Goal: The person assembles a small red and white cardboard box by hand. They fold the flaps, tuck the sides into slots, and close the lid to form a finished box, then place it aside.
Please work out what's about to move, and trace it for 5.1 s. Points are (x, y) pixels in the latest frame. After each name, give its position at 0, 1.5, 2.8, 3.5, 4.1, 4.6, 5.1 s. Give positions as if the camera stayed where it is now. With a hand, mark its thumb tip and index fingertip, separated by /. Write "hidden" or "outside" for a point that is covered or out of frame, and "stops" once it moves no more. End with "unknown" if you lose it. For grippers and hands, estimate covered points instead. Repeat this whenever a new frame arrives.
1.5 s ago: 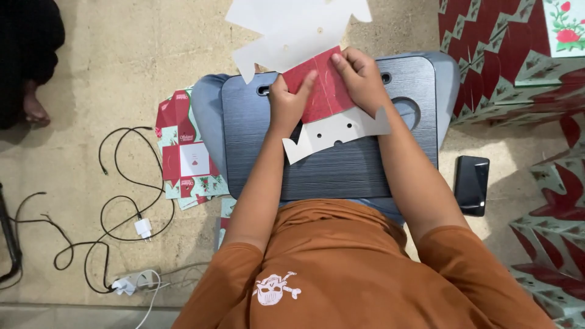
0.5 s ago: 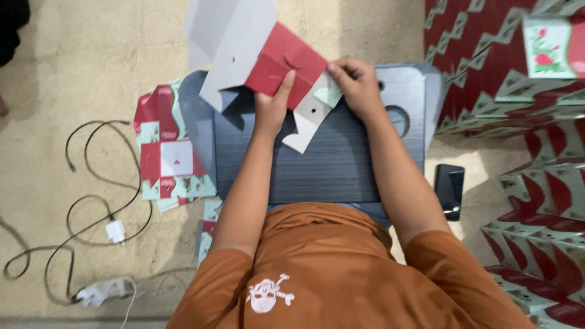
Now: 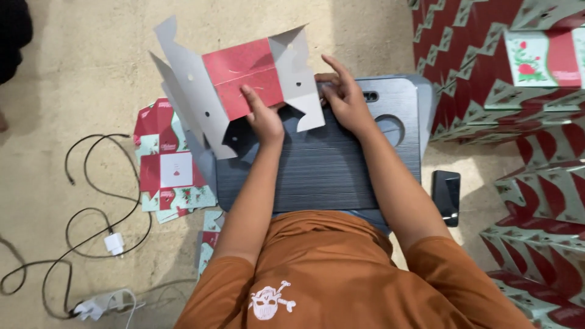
red and white cardboard box: (238, 82) (271, 81) (335, 115) (361, 138) (335, 152) (340, 155) (352, 156)
left hand: (244, 90)/(247, 85) (314, 100)/(309, 104) (285, 100)/(291, 87) (311, 113)/(318, 96) (313, 111)/(327, 86) (326, 112)/(343, 88) (338, 120)/(348, 129)
right hand: (325, 88)/(325, 57) (316, 102)/(321, 95) (378, 121)/(372, 103) (426, 129)/(421, 116) (326, 213)/(319, 194) (346, 196)/(335, 193) (371, 193)/(364, 191)

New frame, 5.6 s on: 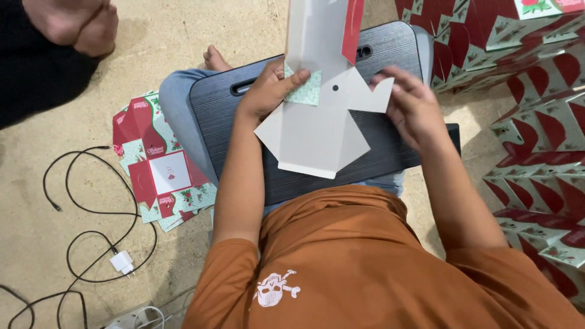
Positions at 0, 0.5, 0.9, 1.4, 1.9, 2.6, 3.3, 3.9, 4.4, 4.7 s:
red and white cardboard box: (324, 87) (332, 82) (332, 77) (327, 74) (323, 65) (323, 75) (309, 72) (304, 58) stops
left hand: (312, 71)/(316, 64) (310, 65)/(310, 93) (314, 68)/(300, 94) (309, 67)/(308, 68) (311, 71)/(308, 62) (307, 78)/(304, 68) (306, 88)/(302, 59) (293, 62)/(288, 50) (300, 65)/(293, 50) (299, 66)/(296, 55)
right hand: (393, 89)/(387, 69) (361, 65)/(359, 83) (362, 65)/(356, 78) (357, 65)/(350, 74) (341, 79)/(346, 78) (338, 88)/(341, 80) (333, 69)/(332, 72) (355, 85)/(368, 73) (335, 72)/(332, 84) (332, 68)/(325, 59)

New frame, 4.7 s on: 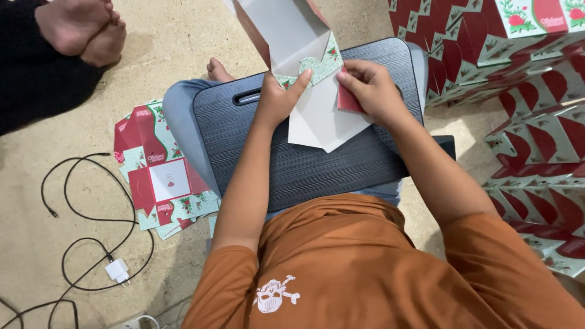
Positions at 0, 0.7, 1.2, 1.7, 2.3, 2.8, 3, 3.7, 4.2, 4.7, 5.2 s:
red and white cardboard box: (311, 66) (305, 72) (285, 71) (268, 82) (290, 111) (303, 132) (305, 129) (303, 132) (306, 131) (306, 127) (305, 122)
left hand: (308, 72)/(305, 62) (315, 87)/(302, 72) (302, 86)/(293, 81) (281, 93)/(267, 83) (305, 118)/(296, 100) (319, 79)/(320, 66) (301, 68)/(302, 57) (329, 79)/(313, 66) (331, 80)/(314, 62) (328, 77)/(311, 59) (308, 63)/(289, 46)
right hand: (340, 75)/(333, 66) (341, 85)/(341, 97) (341, 86)/(342, 93) (342, 82)/(338, 85) (354, 69)/(366, 44) (346, 57)/(344, 40) (361, 62)/(347, 52) (331, 69)/(333, 89) (346, 50)/(341, 73) (339, 58)/(334, 72) (329, 77)/(328, 82)

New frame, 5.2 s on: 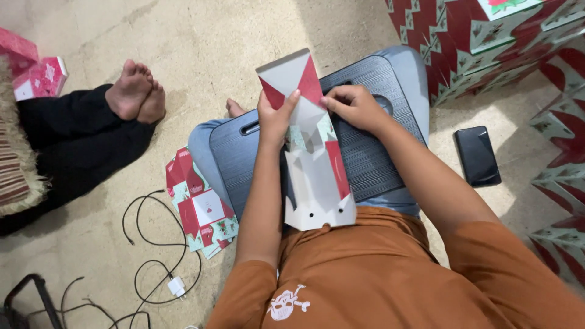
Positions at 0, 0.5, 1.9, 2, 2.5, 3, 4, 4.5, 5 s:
red and white cardboard box: (309, 144) (307, 149) (314, 168) (315, 168) (317, 164) (316, 162) (334, 91) (318, 111) (325, 104)
left hand: (301, 92)/(284, 80) (311, 101)/(288, 78) (311, 92)/(307, 100) (310, 91)/(307, 103) (310, 88)/(310, 92) (292, 84)/(306, 90) (268, 125)/(230, 99) (235, 126)/(238, 113) (305, 132)/(312, 121)
right hand: (324, 100)/(324, 104) (326, 91)/(328, 65) (320, 92)/(335, 93) (321, 91)/(334, 91) (321, 93)/(328, 88) (331, 80)/(325, 91) (392, 58)/(426, 44) (348, 86)/(388, 39) (367, 73)/(424, 35)

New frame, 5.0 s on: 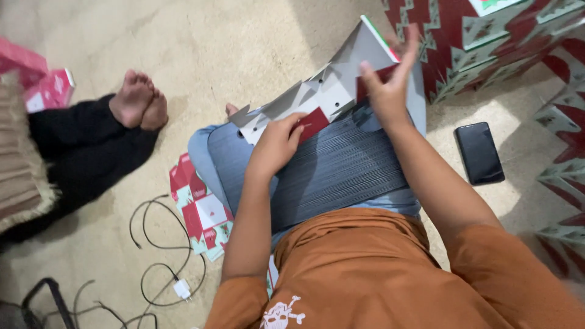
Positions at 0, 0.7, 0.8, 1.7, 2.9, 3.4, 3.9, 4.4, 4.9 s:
red and white cardboard box: (320, 99) (319, 102) (317, 100) (305, 104) (310, 92) (307, 105) (305, 99) (294, 92) (292, 98)
left hand: (301, 127)/(308, 117) (303, 128)/(306, 116) (306, 129)/(310, 117) (302, 186)/(286, 138) (301, 136)/(305, 123) (259, 108)/(253, 87) (284, 106)/(275, 89) (275, 118)/(222, 123) (300, 133)/(305, 129)
right hand: (361, 66)/(416, 25) (342, 110)/(329, 91) (336, 111)/(323, 91) (323, 122)/(307, 126) (323, 121)/(308, 122) (339, 108)/(335, 123) (332, 91)/(327, 82) (325, 131)/(320, 127) (328, 129)/(326, 128)

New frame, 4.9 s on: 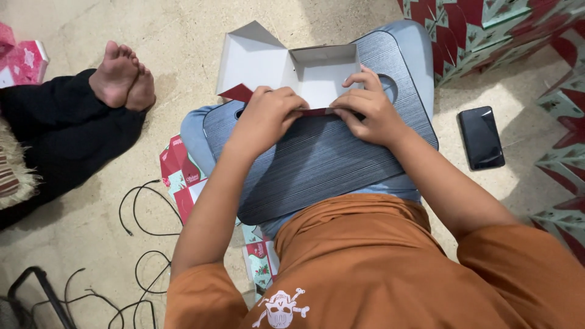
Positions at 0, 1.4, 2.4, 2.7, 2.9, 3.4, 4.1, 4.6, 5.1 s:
red and white cardboard box: (294, 75) (293, 68) (284, 82) (280, 82) (279, 82) (278, 77) (283, 61) (296, 82) (293, 106)
left hand: (302, 114)/(308, 109) (311, 101)/(320, 90) (313, 106)/(322, 94) (313, 108)/(320, 91) (310, 109)/(310, 104) (314, 103)/(320, 72) (315, 147)/(309, 148) (281, 94)/(273, 68) (263, 96)/(260, 80)
right hand: (333, 110)/(330, 108) (335, 103)/(328, 99) (338, 90)/(339, 89) (328, 98)/(328, 94) (328, 98)/(327, 95) (329, 92)/(327, 93) (325, 95)/(319, 93) (290, 132)/(283, 120) (303, 77)/(307, 73)

